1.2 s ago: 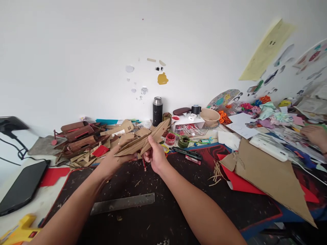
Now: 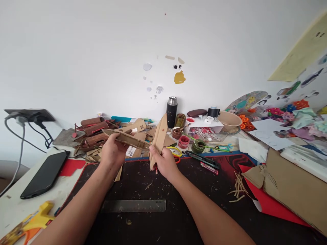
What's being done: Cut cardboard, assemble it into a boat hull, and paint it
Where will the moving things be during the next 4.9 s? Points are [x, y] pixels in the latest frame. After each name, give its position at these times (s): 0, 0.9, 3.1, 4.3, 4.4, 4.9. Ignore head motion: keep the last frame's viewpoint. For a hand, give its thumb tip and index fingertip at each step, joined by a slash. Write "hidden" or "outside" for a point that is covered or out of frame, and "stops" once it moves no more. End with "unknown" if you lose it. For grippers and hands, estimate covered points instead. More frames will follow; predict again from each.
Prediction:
cardboard boat hull: [128, 140] [130, 144] [130, 156] [130, 168] [131, 163] [134, 139]
pointed cardboard panel with red spot: [159, 140] [141, 159] [150, 144] [164, 136] [167, 136] [172, 136]
left hand: [121, 133]/[124, 130] [129, 133]/[134, 132] [129, 131]/[135, 135] [148, 149]/[149, 144] [142, 138]/[148, 140] [140, 138]/[145, 133]
right hand: [149, 146]/[150, 157] [135, 167]/[144, 179] [151, 143]/[152, 155] [157, 139]/[159, 145] [160, 137]/[162, 143] [167, 134]/[167, 140]

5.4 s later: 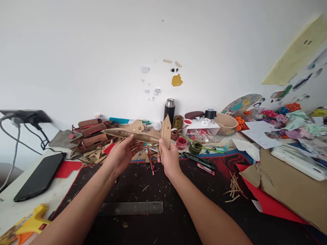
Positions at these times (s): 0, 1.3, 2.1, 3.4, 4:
cardboard boat hull: [132, 135] [131, 132] [125, 133] [126, 131] [135, 132]
pointed cardboard panel with red spot: hidden [142, 147] [140, 152] [140, 156] [136, 167]
left hand: [136, 134]/[137, 134] [136, 134]/[140, 139] [131, 133]/[137, 136] [135, 136]/[132, 139] [138, 137]/[136, 137]

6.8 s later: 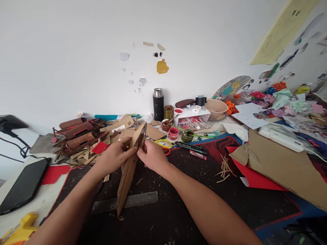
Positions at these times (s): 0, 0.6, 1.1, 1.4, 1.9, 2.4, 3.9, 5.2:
cardboard boat hull: [138, 140] [128, 135] [118, 131] [83, 127] [126, 138] [132, 145] stops
pointed cardboard panel with red spot: [126, 178] [127, 172] [119, 166] [114, 182] [138, 215] stops
left hand: [138, 146]/[136, 146] [131, 140]/[130, 138] [123, 132]/[122, 133] [84, 123]/[88, 126] [129, 137]/[126, 132] [134, 144]/[129, 144] [132, 144]/[128, 150] [135, 144]/[127, 153]
right hand: [138, 149]/[141, 150] [133, 152]/[135, 153] [122, 163]/[129, 169] [113, 179]/[128, 179] [128, 150]/[132, 148] [135, 149]/[137, 151] [140, 146]/[144, 153] [141, 145]/[146, 153]

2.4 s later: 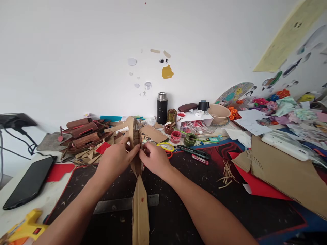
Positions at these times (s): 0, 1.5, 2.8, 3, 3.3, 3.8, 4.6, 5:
left hand: [138, 146]/[133, 145] [136, 145]/[132, 151] [139, 146]/[130, 154] [140, 146]/[130, 155] [140, 146]/[134, 154] [140, 143]/[142, 146] [138, 143]/[138, 145] [140, 142]/[138, 149]
right hand: [138, 150]/[140, 153] [143, 148]/[147, 155] [144, 147]/[149, 156] [144, 147]/[149, 155] [144, 146]/[150, 154] [143, 146]/[150, 154] [140, 145]/[144, 151] [145, 142]/[151, 153]

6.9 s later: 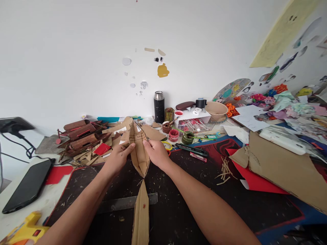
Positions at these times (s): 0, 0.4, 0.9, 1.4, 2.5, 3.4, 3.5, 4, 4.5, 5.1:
cardboard boat hull: [139, 149] [139, 149] [139, 148] [140, 148] [128, 146] [120, 141] [120, 141] [122, 141] [122, 141] [132, 135]
pointed cardboard panel with red spot: [141, 216] [141, 216] [141, 216] [141, 216] [141, 216] [141, 224] [139, 226] [126, 236] [117, 237] [127, 186]
left hand: [141, 142]/[141, 147] [140, 142]/[141, 147] [140, 143]/[140, 146] [139, 143]/[140, 146] [130, 139]/[131, 141] [119, 133]/[121, 137] [120, 133]/[121, 137] [121, 133]/[124, 137] [122, 134]/[124, 137] [136, 139]/[134, 145]
right hand: [143, 141]/[149, 151] [144, 140]/[150, 150] [144, 139]/[150, 150] [144, 139]/[150, 150] [135, 145]/[137, 153] [134, 190]/[146, 186] [132, 192]/[143, 189] [106, 214]/[124, 200] outside/[118, 225] [123, 158]/[132, 164]

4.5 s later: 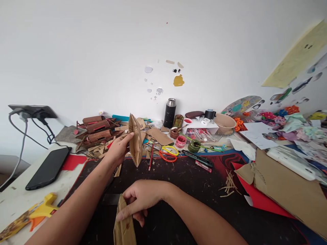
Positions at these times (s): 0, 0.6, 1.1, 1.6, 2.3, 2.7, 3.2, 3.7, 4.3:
cardboard boat hull: [135, 140] [145, 136] [141, 136] [141, 133] [140, 130] [138, 130] [138, 131] [140, 132] [145, 138]
pointed cardboard panel with red spot: [124, 228] [138, 182] [145, 161] [131, 161] [145, 152] [145, 151] [148, 150] stops
left hand: [136, 134]/[136, 136] [148, 140]/[145, 145] [146, 136]/[144, 141] unknown
right hand: [111, 232]/[125, 217] [136, 156]/[142, 163] [147, 146]/[152, 154] [130, 168]/[139, 173] [146, 147]/[152, 158] [146, 147]/[153, 158] [149, 146]/[156, 155] stops

